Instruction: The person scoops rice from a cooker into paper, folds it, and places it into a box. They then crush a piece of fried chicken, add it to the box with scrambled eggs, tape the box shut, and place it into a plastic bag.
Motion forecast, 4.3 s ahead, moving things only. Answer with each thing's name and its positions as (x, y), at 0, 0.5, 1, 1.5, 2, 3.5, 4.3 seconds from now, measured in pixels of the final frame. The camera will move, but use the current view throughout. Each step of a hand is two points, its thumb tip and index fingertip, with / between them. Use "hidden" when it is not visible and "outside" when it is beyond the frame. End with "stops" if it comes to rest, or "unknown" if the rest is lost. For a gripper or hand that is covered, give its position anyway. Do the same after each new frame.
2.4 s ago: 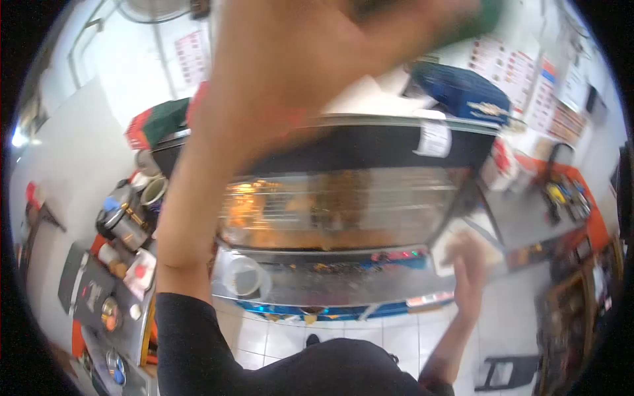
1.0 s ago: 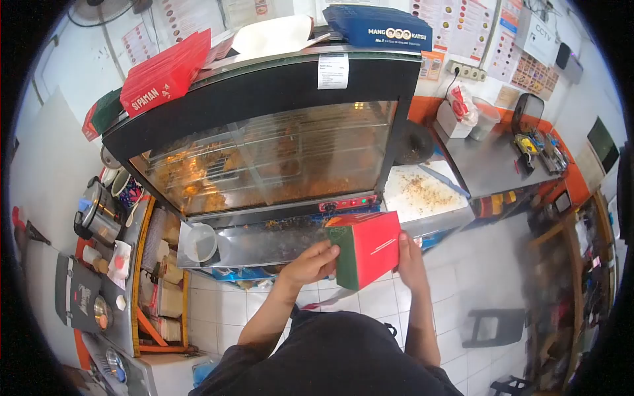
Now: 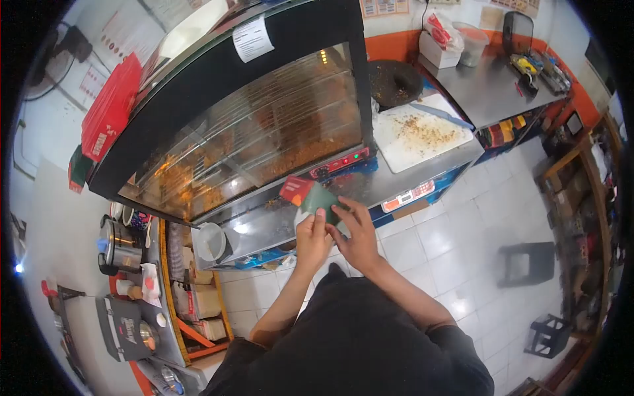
red and green takeaway box: (311, 200) (326, 205) (325, 185) stops
left hand: (322, 212)/(331, 222) (313, 237)/(315, 236) (328, 220)/(328, 200) (376, 175)/(371, 163) (403, 132)/(398, 125) (353, 184)/(349, 178) (198, 186)/(182, 188)
right hand: (332, 228)/(338, 205) (371, 238)/(376, 226) (378, 125)/(380, 122) (390, 112)/(389, 113) (424, 127)/(421, 130) (347, 101)/(310, 91) (166, 218)/(168, 211)

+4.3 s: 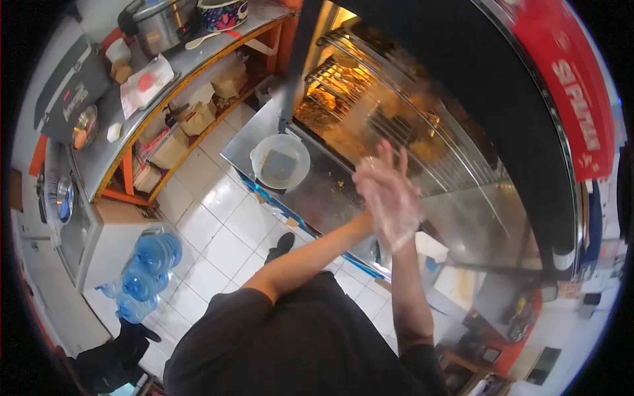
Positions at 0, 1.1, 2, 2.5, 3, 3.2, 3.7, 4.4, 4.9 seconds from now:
piece of fried chicken: hidden (364, 225) (497, 242) (499, 243) (499, 243) (499, 243) (499, 243) (493, 240) (478, 230)
dark stone pestle: (489, 239) (489, 239) (489, 239) (506, 231) (486, 233) (487, 235) (487, 239) (488, 245) (488, 245)
sliding glass door: (401, 148) (389, 131) hidden hidden hidden hidden hidden hidden hidden
left hand: (416, 185)/(395, 147) (378, 164)/(371, 137) (390, 273)/(381, 261) (387, 286)/(378, 275) (392, 296)/(382, 284) (388, 296)/(377, 285) (389, 306)/(379, 296) (379, 309)/(370, 299) (386, 274)/(369, 265)
right hand: (376, 183)/(376, 165) (403, 219)/(378, 199) (500, 247)/(503, 241) (506, 239)/(511, 235) (491, 243)/(490, 241) (489, 237)/(491, 233) (494, 243)/(494, 240) (497, 244)/(503, 234) (479, 236)/(479, 229)

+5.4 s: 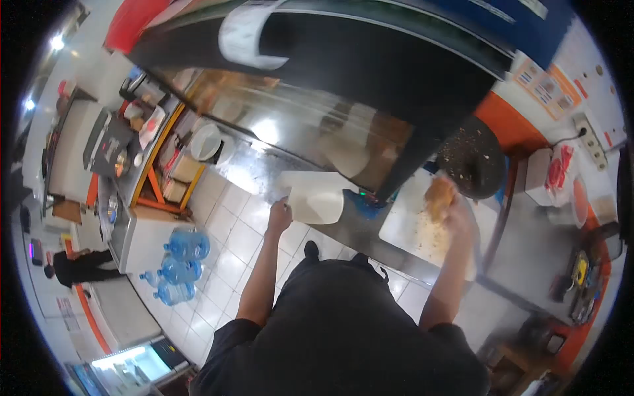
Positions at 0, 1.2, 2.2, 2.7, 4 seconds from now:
piece of fried chicken: (438, 198) (318, 207) stops
left hand: (288, 207)/(288, 198) (420, 261)/(437, 235) (270, 266)/(269, 260) (233, 314)/(236, 313) (198, 245)/(205, 247)
right hand: (438, 208)/(436, 179) (442, 240)/(452, 233) (423, 178)/(430, 164) (318, 253)/(321, 256) (127, 207)/(127, 208)

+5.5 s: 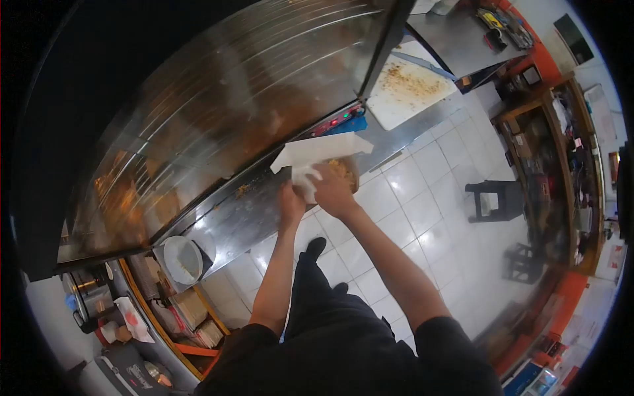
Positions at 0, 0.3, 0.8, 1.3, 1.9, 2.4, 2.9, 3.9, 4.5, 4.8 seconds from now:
red and green takeaway box: (323, 170) (364, 186) (505, 307) (521, 343) (523, 360) (525, 358) (519, 369) (520, 365) stops
piece of fried chicken: (342, 173) (367, 195) (497, 300) (512, 342) (517, 361) (521, 357) (515, 367) (515, 363) stops
paper-wrapped rice: (305, 182) (343, 200) (493, 306) (518, 340) (522, 357) (522, 357) (516, 367) (516, 364) stops
left hand: (297, 187)/(297, 183) (328, 198)/(327, 198) (492, 291)/(489, 283) (525, 327)/(519, 328) (533, 357)/(528, 354) (531, 362)/(528, 358) (526, 370)/(523, 367) (526, 366)/(523, 362) stops
right hand: (319, 189)/(317, 174) (382, 209)/(380, 201) (512, 328)/(510, 323) (518, 360)/(515, 357) outside outside outside outside stops

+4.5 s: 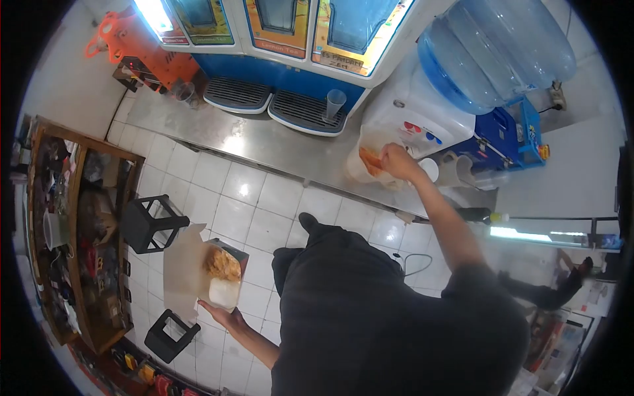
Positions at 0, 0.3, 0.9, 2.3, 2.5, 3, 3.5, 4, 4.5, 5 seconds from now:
red and green takeaway box: (211, 274) (212, 278) (218, 284) (205, 280) (184, 339) (197, 395) outside outside outside outside
piece of fried chicken: (223, 264) (223, 268) (228, 273) (220, 272) (194, 330) (194, 389) outside outside outside outside
paper-wrapped rice: (223, 292) (225, 297) (232, 300) (212, 295) (196, 347) outside outside outside outside outside
orange sauce sachet: hidden hidden (372, 158) (174, 316) (179, 343) outside outside outside outside outside
left hand: (197, 302)/(202, 287) (199, 307)/(204, 292) (209, 313)/(213, 298) (181, 307)/(189, 292) (177, 359)/(179, 345) outside outside outside outside unknown
right hand: (387, 157)/(385, 157) (390, 151)/(387, 152) (375, 157)/(375, 158) (179, 308)/(175, 305) (164, 354)/(157, 352) (214, 300)/(213, 294) (161, 359)/(161, 357) outside outside outside

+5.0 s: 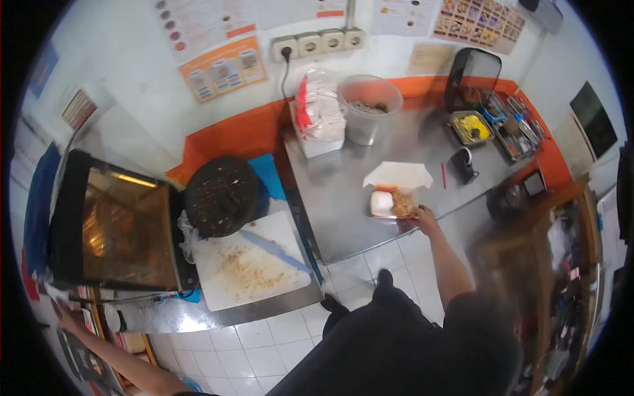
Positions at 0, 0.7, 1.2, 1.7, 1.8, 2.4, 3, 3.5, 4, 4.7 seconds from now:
red and green takeaway box: (394, 197) (397, 173) stops
piece of fried chicken: (403, 204) (406, 176) stops
paper-wrapped rice: (381, 202) (386, 179) stops
orange sauce sachet: (385, 188) (384, 166) stops
white paper receipt: (57, 295) (381, 198) (385, 206) stops
small packet of greens: hidden hidden hidden (379, 97) (391, 111) (399, 189) stops
left hand: (58, 300)/(55, 299) (384, 199)/(380, 192) (387, 199)/(378, 192) (384, 196)/(378, 188) (385, 193)/(379, 187) (408, 189)/(403, 186) (478, 133)/(473, 130) (471, 132)/(460, 125) (465, 136)/(460, 132) (465, 136)/(460, 133)
right hand: (413, 205)/(412, 207) (420, 175)/(416, 177) (369, 106)/(367, 106) (383, 96)/(383, 98) (404, 103)/(403, 104) (471, 127)/(470, 126) (487, 117)/(487, 117) (491, 120)/(490, 117) (487, 131)/(485, 131) (479, 130)/(475, 128)

